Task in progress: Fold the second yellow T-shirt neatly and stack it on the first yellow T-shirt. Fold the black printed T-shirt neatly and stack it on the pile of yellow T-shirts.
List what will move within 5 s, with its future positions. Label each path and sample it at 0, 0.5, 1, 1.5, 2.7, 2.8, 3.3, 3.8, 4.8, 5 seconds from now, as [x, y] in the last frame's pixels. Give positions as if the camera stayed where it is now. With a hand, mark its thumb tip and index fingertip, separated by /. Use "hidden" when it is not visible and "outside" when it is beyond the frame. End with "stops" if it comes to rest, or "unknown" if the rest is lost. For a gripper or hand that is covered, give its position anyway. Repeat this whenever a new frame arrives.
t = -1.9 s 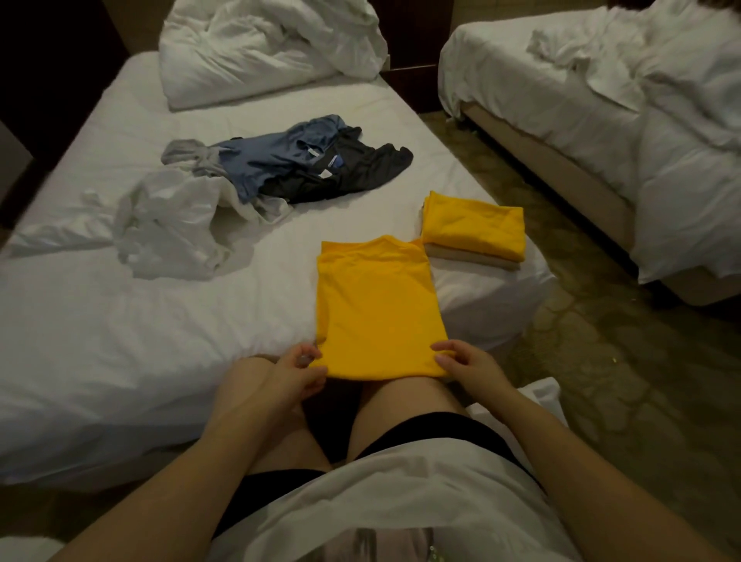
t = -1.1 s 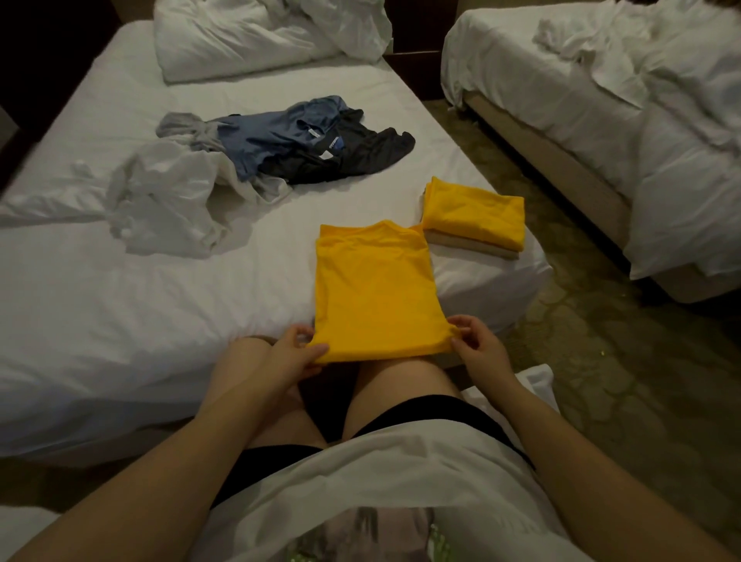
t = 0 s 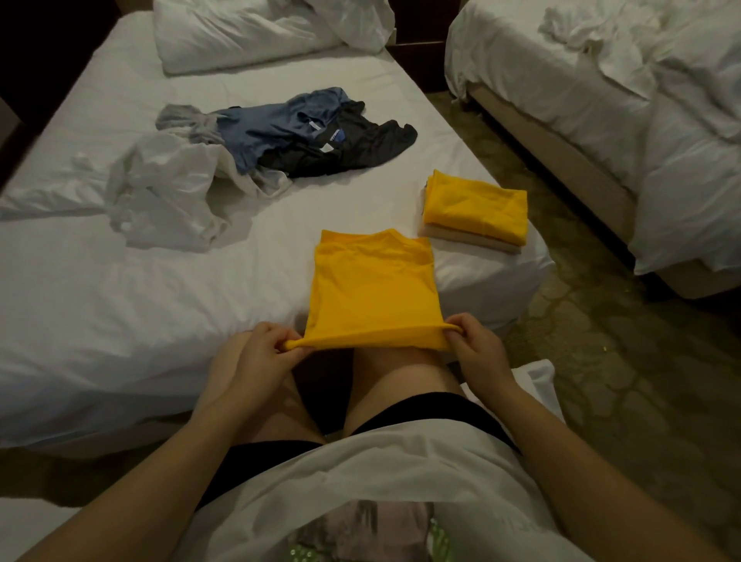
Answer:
yellow T-shirt: [374, 293] [382, 265] [376, 255] [374, 261] [476, 196] [474, 201] [467, 191] stops
black printed T-shirt: [344, 145] [344, 145] [344, 145] [344, 145] [344, 145] [344, 145] [344, 145] [344, 145] [327, 168] [322, 171]
left hand: [305, 346]/[301, 349] [321, 245]/[318, 252] [332, 212]/[328, 223] [333, 244]/[310, 244] [438, 180]/[421, 184] [437, 187]/[424, 191] [414, 162]/[399, 159] [276, 154]/[265, 151] [302, 195]/[291, 187] [306, 212]/[302, 205]
right hand: [446, 328]/[441, 330] [447, 261]/[444, 266] [428, 228]/[431, 239] [420, 248]/[429, 268] [517, 195]/[526, 195] [513, 204]/[523, 205] [478, 165]/[485, 160] [335, 141]/[336, 134] [310, 222]/[311, 226] [314, 222]/[316, 228]

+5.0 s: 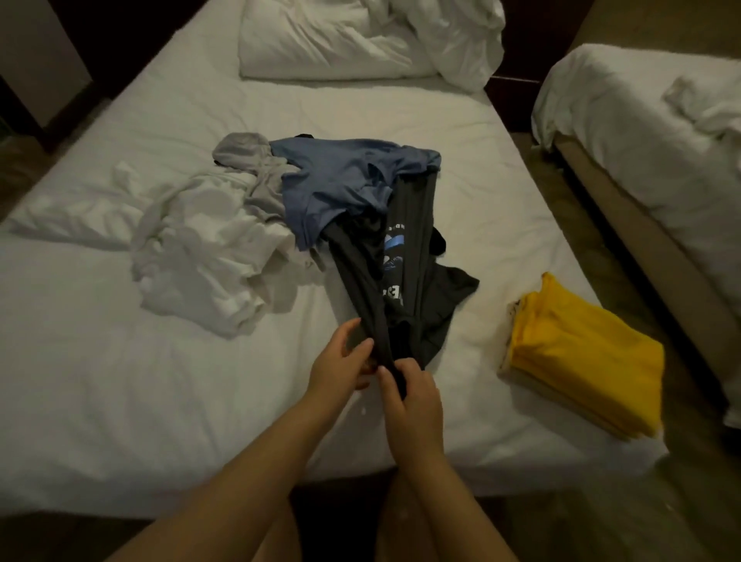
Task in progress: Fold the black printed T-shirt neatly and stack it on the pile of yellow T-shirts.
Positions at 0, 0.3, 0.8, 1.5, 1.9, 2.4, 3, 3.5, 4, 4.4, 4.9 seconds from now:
black printed T-shirt: [399, 278] [394, 315] [367, 395] [321, 388] outside [237, 201] [319, 439] [334, 514] [335, 515] [327, 512] [336, 527]
left hand: [368, 341]/[364, 321] [369, 409]/[381, 373] [320, 431]/[365, 369] [270, 360]/[292, 354] unknown
right hand: [378, 367]/[378, 375] [381, 454]/[375, 455] [382, 392]/[360, 351] [343, 279]/[352, 304] unknown

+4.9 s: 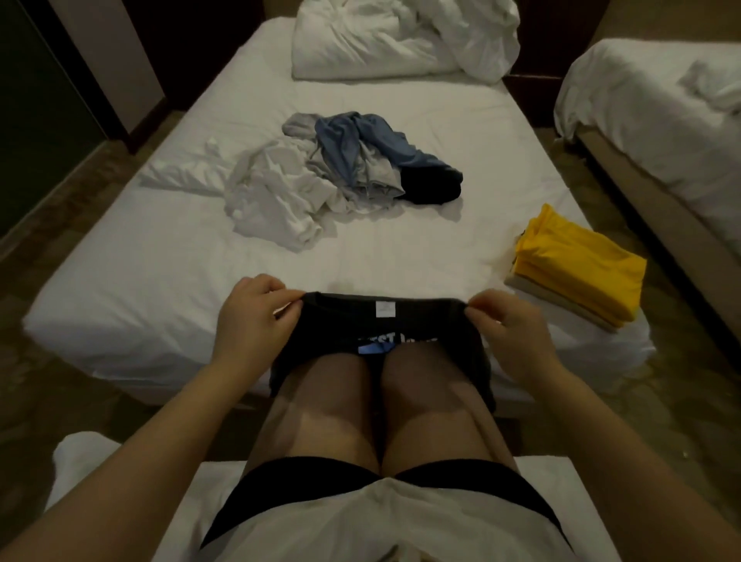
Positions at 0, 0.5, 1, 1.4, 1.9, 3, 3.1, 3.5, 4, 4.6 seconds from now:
black printed T-shirt: [382, 328] [406, 225] [410, 67] [411, 16] outside [437, 170] [430, 200] [421, 178] [414, 173] [397, 112]
left hand: [297, 298]/[298, 294] [287, 68]/[305, 83] outside outside unknown
right hand: [468, 306]/[467, 311] [569, 18]/[555, 33] outside outside unknown

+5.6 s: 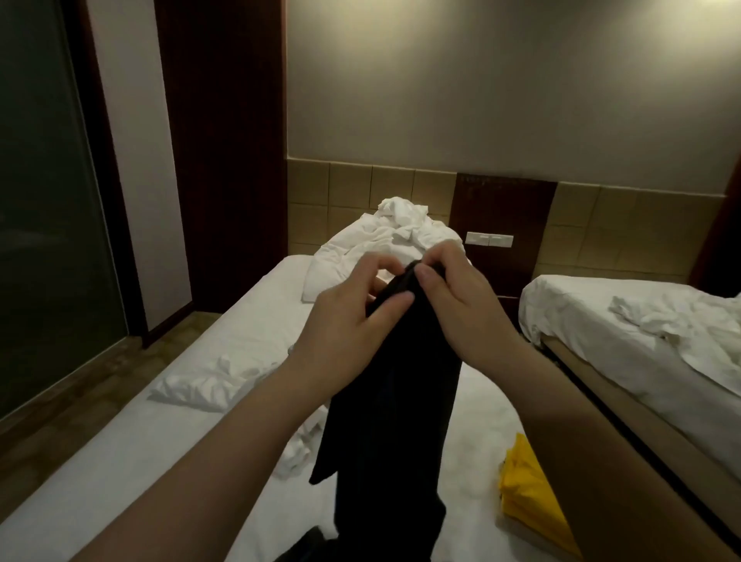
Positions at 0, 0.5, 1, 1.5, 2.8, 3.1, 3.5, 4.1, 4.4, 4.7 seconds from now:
black printed T-shirt: [391, 423] [393, 339] [433, 359] [439, 373] [437, 400] [449, 401] [433, 420] [433, 327] [433, 344] [430, 331]
left hand: [409, 281]/[410, 266] [364, 223]/[379, 225] [405, 274]/[404, 276] [431, 248]/[457, 256] [392, 331]/[387, 332] [389, 350]/[382, 353] [371, 337]/[353, 336] [348, 200]/[349, 213] [346, 208]/[345, 219] [340, 179]/[341, 189]
right hand: [415, 261]/[414, 270] [418, 149]/[421, 161] [422, 145]/[427, 151] [448, 174]/[449, 185] [477, 233]/[472, 234] [481, 240]/[471, 235] [498, 286]/[487, 283] [469, 174]/[471, 171] [484, 229]/[477, 220] [492, 198]/[488, 182]

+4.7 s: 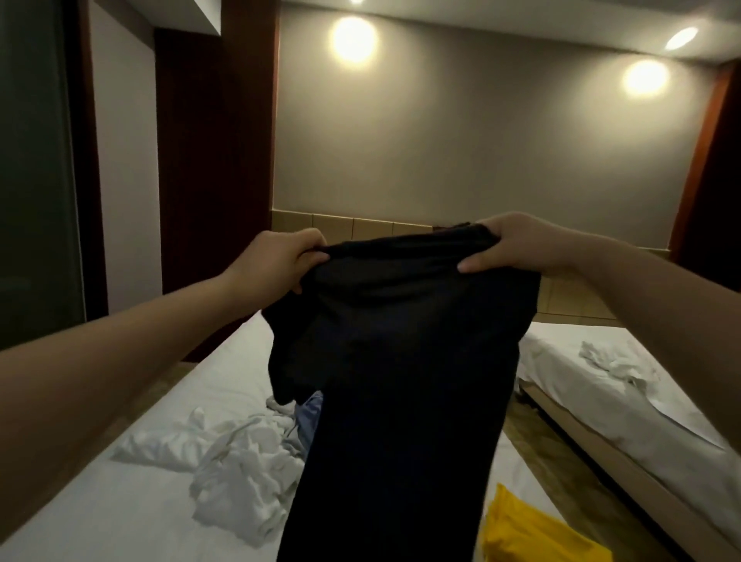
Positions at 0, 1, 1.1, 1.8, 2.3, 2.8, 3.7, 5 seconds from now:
black printed T-shirt: [405, 382] [415, 391] [425, 401] [403, 427] [415, 269] outside outside outside
left hand: [325, 247]/[326, 255] [338, 282]/[344, 278] [336, 282]/[344, 280] [326, 338]/[329, 336] [354, 233]/[353, 231] outside outside outside
right hand: [454, 266]/[450, 252] [474, 255]/[461, 255] [486, 254]/[467, 254] [437, 314]/[433, 312] [455, 225]/[455, 217] outside outside outside

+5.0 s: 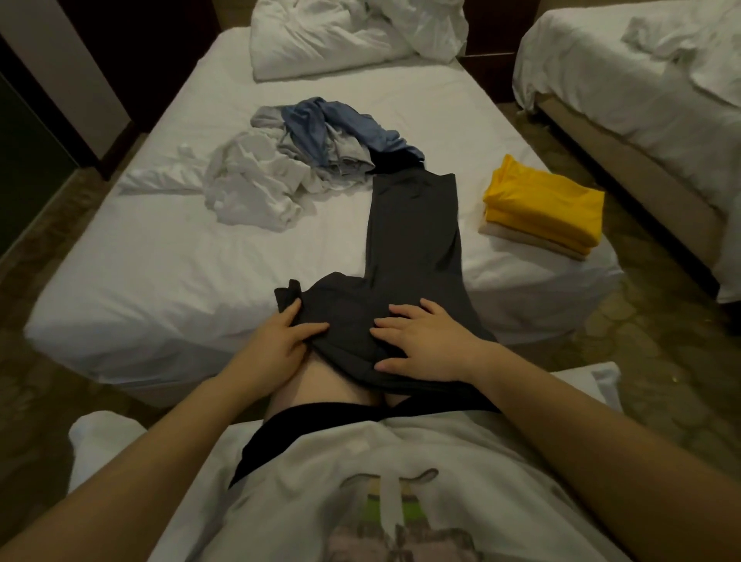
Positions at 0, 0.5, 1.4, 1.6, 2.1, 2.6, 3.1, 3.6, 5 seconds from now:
black printed T-shirt: [408, 284] [424, 278] [420, 287] [421, 284] [420, 275] [420, 287] [422, 271] [425, 284] [415, 248]
left hand: [301, 335]/[321, 316] [409, 348]/[440, 305] [384, 337]/[388, 321] [387, 339]/[391, 324] [390, 350]/[392, 322] [356, 371]/[394, 316] [388, 338]/[384, 328] [406, 348]/[413, 346] [379, 200]/[395, 214]
right hand: [373, 359]/[367, 323] [469, 291]/[463, 287] [427, 295]/[422, 281] [437, 280]/[458, 314] [395, 300]/[393, 274] [471, 425]/[458, 344] [483, 329]/[482, 340] [483, 318]/[479, 328] [435, 193]/[449, 188]

